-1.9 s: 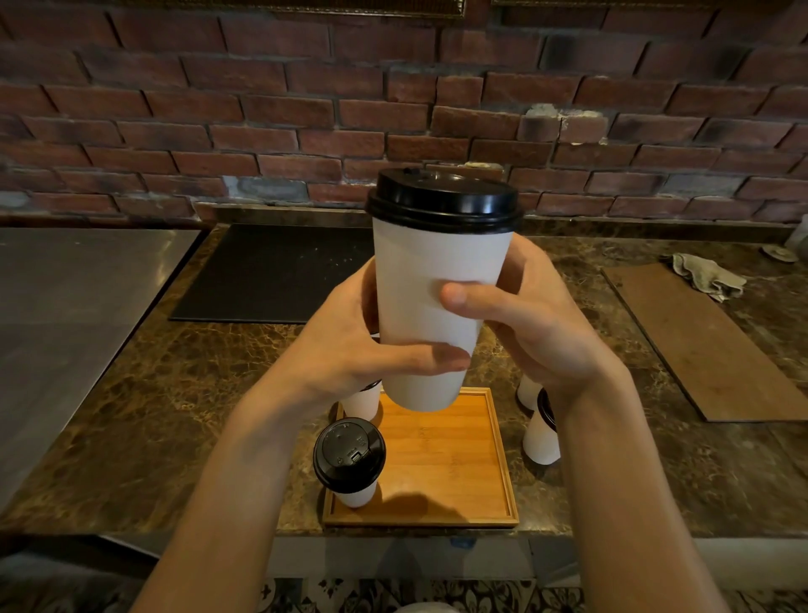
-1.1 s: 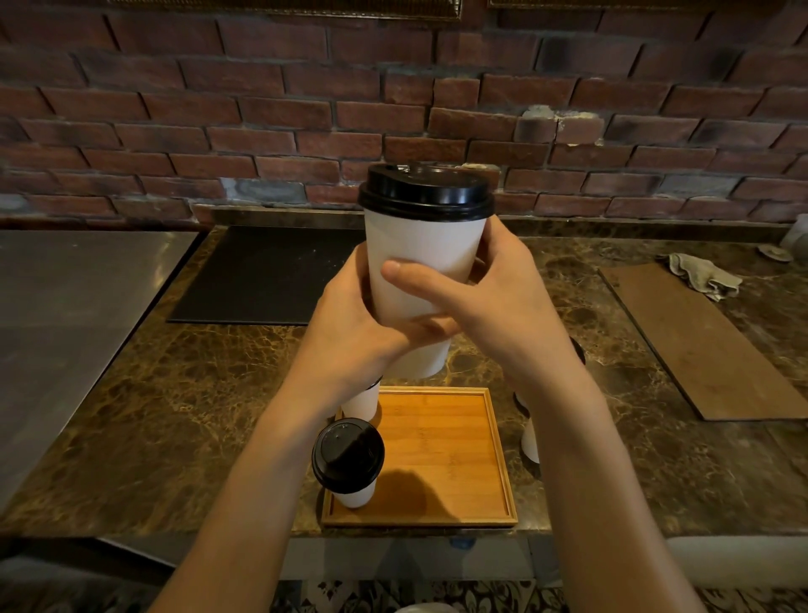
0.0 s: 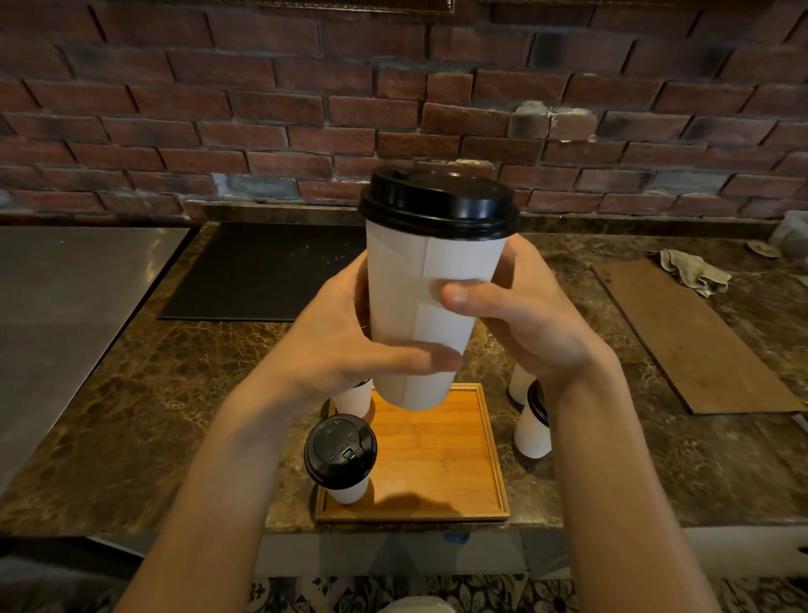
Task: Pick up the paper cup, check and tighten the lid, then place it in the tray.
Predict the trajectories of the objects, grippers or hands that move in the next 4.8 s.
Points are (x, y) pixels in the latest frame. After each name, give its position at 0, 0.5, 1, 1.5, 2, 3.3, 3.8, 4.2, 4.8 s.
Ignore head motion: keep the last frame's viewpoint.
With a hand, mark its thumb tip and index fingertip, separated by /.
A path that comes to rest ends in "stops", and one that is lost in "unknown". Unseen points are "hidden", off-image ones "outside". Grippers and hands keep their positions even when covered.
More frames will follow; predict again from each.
white paper cup with black lid: (428, 284) (420, 268) (414, 266) (418, 264) (426, 276) (418, 247) (425, 258) (427, 268) (419, 261)
left hand: (443, 357)/(437, 257) (454, 349)/(424, 237) (455, 327)/(411, 226) (454, 343)/(425, 237) (436, 349)/(442, 250) (452, 313)/(411, 210) (445, 332)/(433, 234) (448, 345)/(438, 245) (444, 327)/(420, 234)
right hand: (434, 291)/(415, 233) (398, 278)/(417, 205) (372, 261)/(427, 201) (395, 264)/(418, 200) (430, 265)/(411, 215) (387, 243)/(429, 186) (421, 256)/(423, 202) (427, 267)/(422, 211) (383, 266)/(425, 200)

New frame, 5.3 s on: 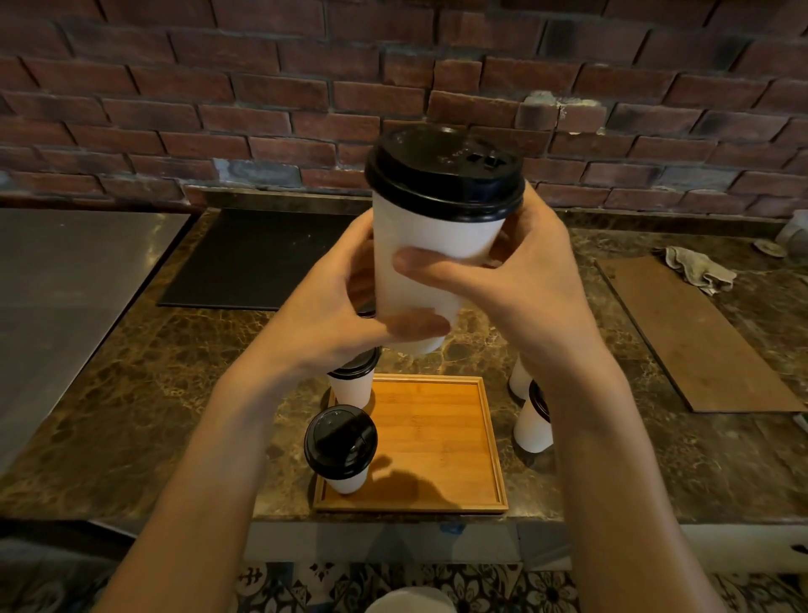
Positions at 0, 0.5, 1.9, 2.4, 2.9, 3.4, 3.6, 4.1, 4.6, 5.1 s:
white paper cup with black lid: (433, 238) (477, 322) (409, 376) stops
white paper cup with black lid: hidden (360, 310) (360, 310) (360, 310) (360, 310) (359, 312) (360, 311) (398, 228) (500, 224) (530, 325)
left hand: (434, 323)/(418, 215) (284, 354)/(257, 316) (312, 434)/(290, 400) (312, 432)/(290, 399) (310, 428)/(293, 406) (307, 431)/(293, 408) (308, 431)/(293, 411) (311, 419)/(289, 398) (314, 435)/(292, 399) (292, 353)/(278, 314)
right hand: (406, 261)/(451, 174) (445, 357)/(494, 288) (375, 389)/(422, 345) (375, 383)/(421, 336) (401, 327)/(404, 291) (356, 348)/(356, 314) (358, 346)/(363, 304) (385, 258)/(407, 214) (468, 269)/(512, 205) (485, 375)/(536, 274)

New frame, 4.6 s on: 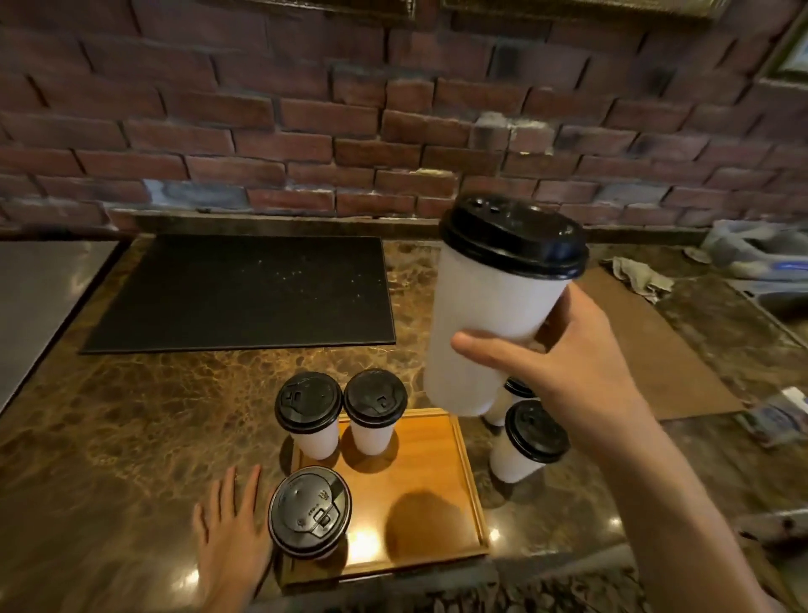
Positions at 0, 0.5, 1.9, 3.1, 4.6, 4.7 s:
white paper cup with black lid: (494, 303) (556, 453) (435, 401) (391, 371) (391, 332) (386, 322)
left hand: (279, 496)/(251, 457) (249, 424)/(229, 377) (460, 479)/(424, 359) (427, 434)/(411, 317) (424, 409)/(411, 306) (427, 390)/(388, 293)
right hand: (458, 349)/(493, 259) (490, 487)/(528, 345) (366, 297)/(334, 260) (311, 238)/(263, 201) (312, 205)/(285, 206) (296, 197)/(279, 203)

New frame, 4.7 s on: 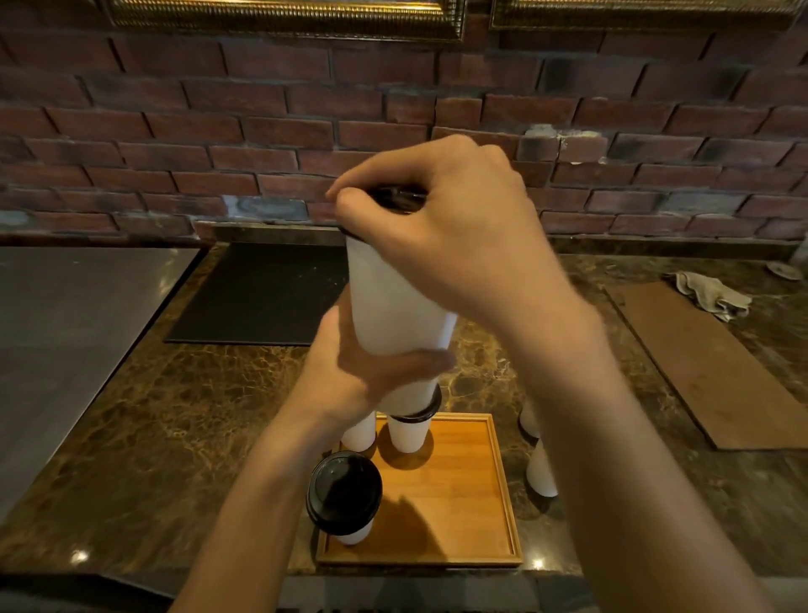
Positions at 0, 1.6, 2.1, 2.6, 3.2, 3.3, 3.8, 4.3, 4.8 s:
white paper cup with black lid: (401, 297) (416, 281) (420, 281) (433, 274) (446, 264) (445, 265) (452, 287) (445, 261) (444, 258)
right hand: (333, 193)/(321, 200) (356, 301)/(437, 227) (368, 287)/(441, 223) (388, 288)/(438, 220) (426, 285)/(440, 213) (430, 290)/(438, 214) (452, 320)/(434, 241) (427, 290)/(439, 216) (387, 276)/(468, 199)

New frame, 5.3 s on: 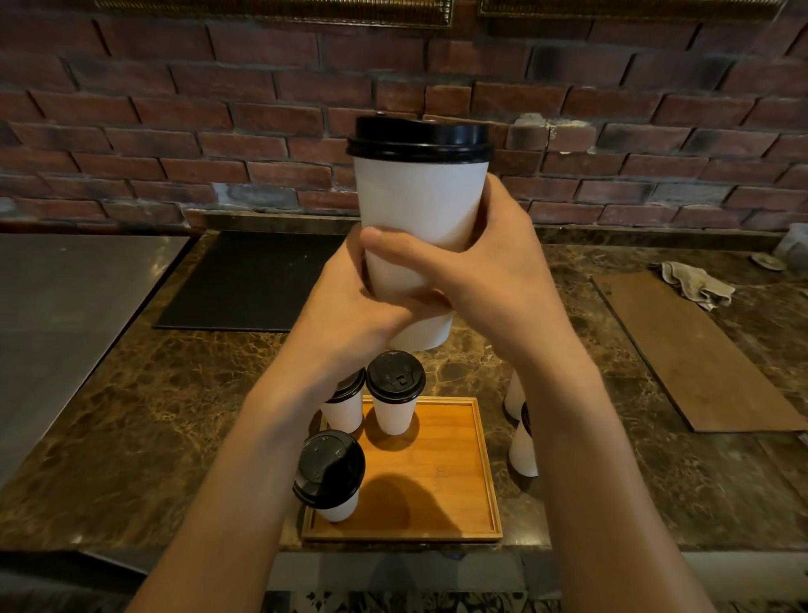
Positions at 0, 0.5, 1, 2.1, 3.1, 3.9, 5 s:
white paper cup with black lid: (418, 227) (412, 255) (408, 266) (415, 240) (412, 249) (407, 242) (413, 242)
left hand: (451, 301)/(412, 225) (430, 329)/(436, 253) (420, 334)/(426, 259) (425, 305)/(402, 245) (428, 326)/(434, 250) (429, 302)/(403, 236) (440, 309)/(415, 238)
right hand: (369, 233)/(430, 170) (397, 272)/(407, 206) (399, 279)/(405, 215) (361, 247)/(449, 185) (399, 277)/(414, 200) (370, 255)/(422, 185) (380, 251)/(417, 185)

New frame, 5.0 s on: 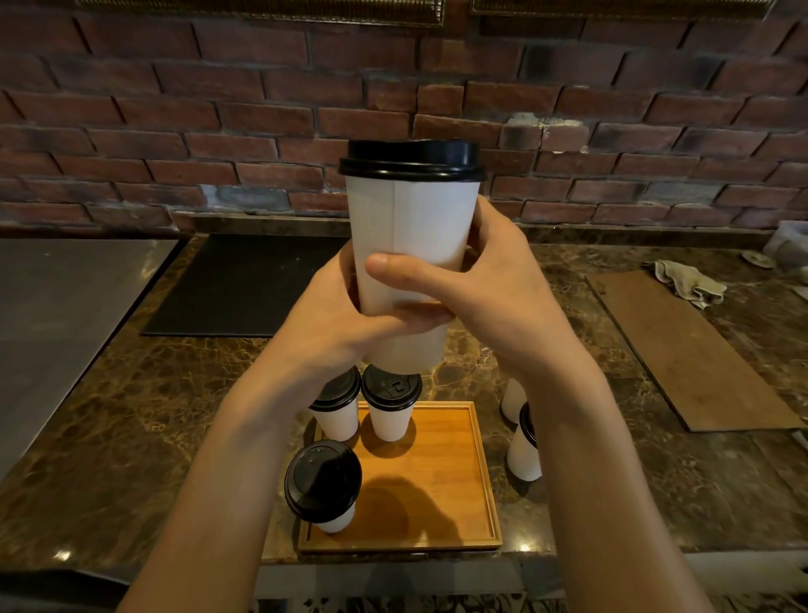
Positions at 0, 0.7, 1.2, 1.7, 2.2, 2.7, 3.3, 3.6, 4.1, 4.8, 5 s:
white paper cup with black lid: (409, 250) (410, 276) (407, 253) (403, 244) (410, 233) (407, 247) (407, 251) (401, 236) (397, 235) (406, 248) (409, 263)
left hand: (439, 320)/(410, 245) (429, 348)/(423, 260) (429, 323)/(405, 238) (426, 300)/(393, 229) (428, 310)/(401, 228) (431, 329)/(430, 248) (434, 323)/(419, 244) (436, 293)/(405, 244) (414, 283)/(398, 241) (434, 333)/(432, 250) (436, 357)/(438, 258)
right hand: (375, 262)/(413, 190) (403, 292)/(408, 218) (372, 269)/(415, 190) (353, 258)/(436, 184) (364, 244)/(438, 171) (389, 275)/(410, 192) (390, 272)/(407, 201) (353, 258)/(424, 184) (344, 252)/(435, 174) (387, 276)/(415, 188) (401, 292)/(410, 207)

